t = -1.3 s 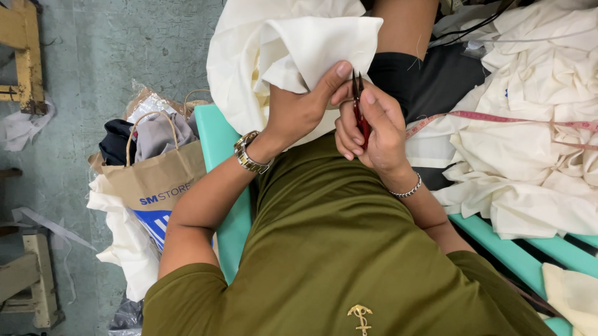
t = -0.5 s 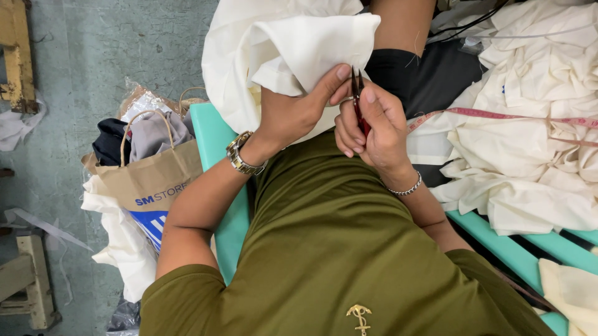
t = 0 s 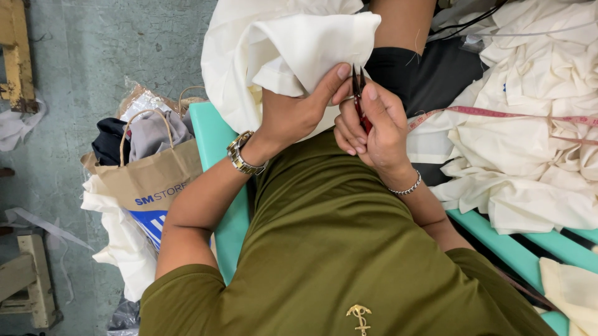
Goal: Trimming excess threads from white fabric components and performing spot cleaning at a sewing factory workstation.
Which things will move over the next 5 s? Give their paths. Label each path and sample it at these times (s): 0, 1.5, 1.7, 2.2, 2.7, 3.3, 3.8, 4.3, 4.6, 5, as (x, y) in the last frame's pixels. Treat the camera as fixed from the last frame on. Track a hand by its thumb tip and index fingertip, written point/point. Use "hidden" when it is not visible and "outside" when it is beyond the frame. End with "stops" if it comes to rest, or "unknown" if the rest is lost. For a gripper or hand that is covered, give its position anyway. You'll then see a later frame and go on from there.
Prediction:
left hand: (350, 63)/(327, 105) (357, 63)/(347, 103) (358, 66)/(353, 98) (354, 68)/(353, 75) (353, 68)/(353, 75) (356, 62)/(348, 102) (356, 60)/(347, 105) (355, 68)/(351, 93) (355, 67)/(352, 95) (354, 64)/(351, 98)
right hand: (370, 87)/(336, 103) (379, 85)/(348, 110) (375, 85)/(352, 112) (373, 83)/(355, 113) (372, 80)/(353, 111) stops

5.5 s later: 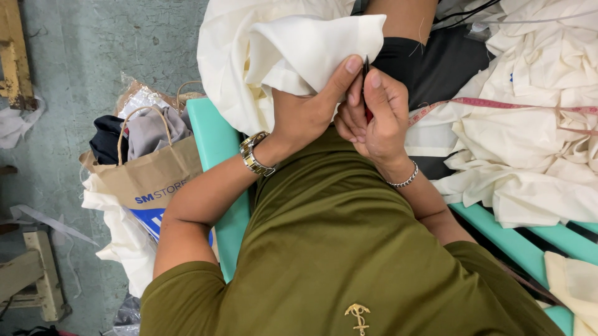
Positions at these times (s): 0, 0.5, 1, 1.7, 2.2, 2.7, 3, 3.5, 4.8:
white fabric garment: (278, 52) (280, 40) (284, 39) (282, 46) (279, 44) stops
red thread snips: (366, 94) (365, 97) (399, 70) (392, 77) (367, 115) (369, 100) (371, 96) (368, 106) (366, 95)
left hand: (356, 57)/(352, 92) (351, 71)/(345, 48) (352, 71)/(346, 36) (353, 78)/(365, 51) (314, 34)/outside (347, 62)/(340, 50) (345, 63)/(342, 62) (357, 48)/(352, 95) (357, 83)/(342, 81)
right hand: (375, 75)/(354, 105) (378, 72)/(351, 103) (377, 60)/(368, 58) (370, 77)/(369, 87) (338, 111)/(349, 119) (385, 83)/(344, 98) (386, 76)/(343, 80) (379, 83)/(352, 100) (375, 76)/(343, 82)

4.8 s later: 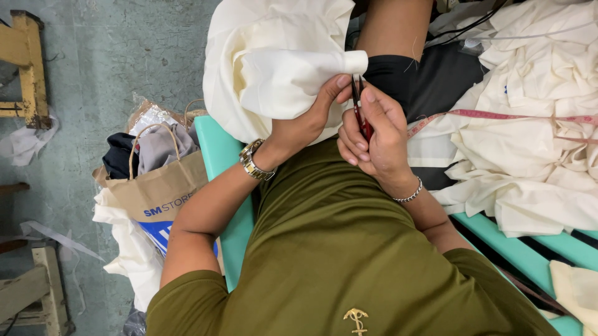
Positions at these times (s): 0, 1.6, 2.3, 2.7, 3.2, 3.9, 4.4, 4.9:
left hand: (352, 98)/(339, 97) (349, 98)/(352, 89) (347, 87)/(346, 90) (346, 88)/(347, 83) (351, 88)/(350, 82) (346, 86)/(347, 76) (346, 88)/(347, 77) (347, 88)/(351, 81)
right hand: (369, 92)/(339, 98) (372, 90)/(346, 109) (369, 88)/(345, 111) (369, 87)/(346, 112) (369, 86)/(341, 106) (368, 85)/(347, 111) stops

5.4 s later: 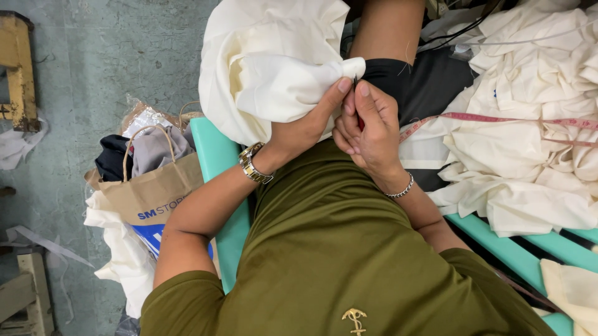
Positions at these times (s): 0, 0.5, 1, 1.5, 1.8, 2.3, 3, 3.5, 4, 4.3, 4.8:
white fabric garment: (274, 65) (273, 65) (273, 66) (273, 66) (273, 66) (277, 68) (271, 66) (255, 72) stops
red thread snips: (358, 107) (356, 107) (359, 109) (359, 109) (360, 109) (377, 97) (367, 115) (379, 116) (372, 100) (384, 94) (364, 105)
left hand: (345, 89)/(348, 79) (342, 90)/(344, 80) (345, 94)/(349, 86) (348, 96)/(346, 85) (352, 95)/(348, 85) (347, 93)/(345, 75) (287, 47)/(293, 37) (324, 73)/(310, 55) (339, 87)/(331, 74) stops
right hand: (367, 85)/(348, 112) (369, 86)/(343, 111) (370, 84)/(349, 111) (369, 85)/(351, 113) (371, 85)/(352, 113) (368, 86)/(359, 83) (342, 108)/(351, 125) (386, 99)/(355, 106) (351, 90)/(347, 84) (375, 89)/(361, 85) (344, 94)/(349, 100)

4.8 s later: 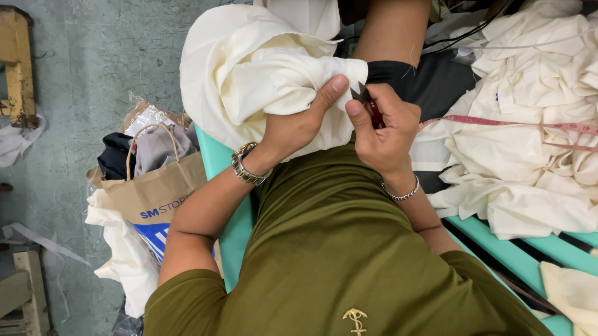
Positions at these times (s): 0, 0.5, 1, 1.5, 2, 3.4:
left hand: (345, 90)/(341, 78) (350, 92)/(345, 80) (342, 82)/(339, 89) (355, 81)/(340, 114) (351, 85)/(344, 110) (353, 92)/(356, 116)
right hand: (352, 97)/(356, 102) (369, 91)/(363, 97) (380, 96)/(341, 103) (375, 95)/(344, 111) (376, 97)/(344, 113) (379, 96)/(351, 117)

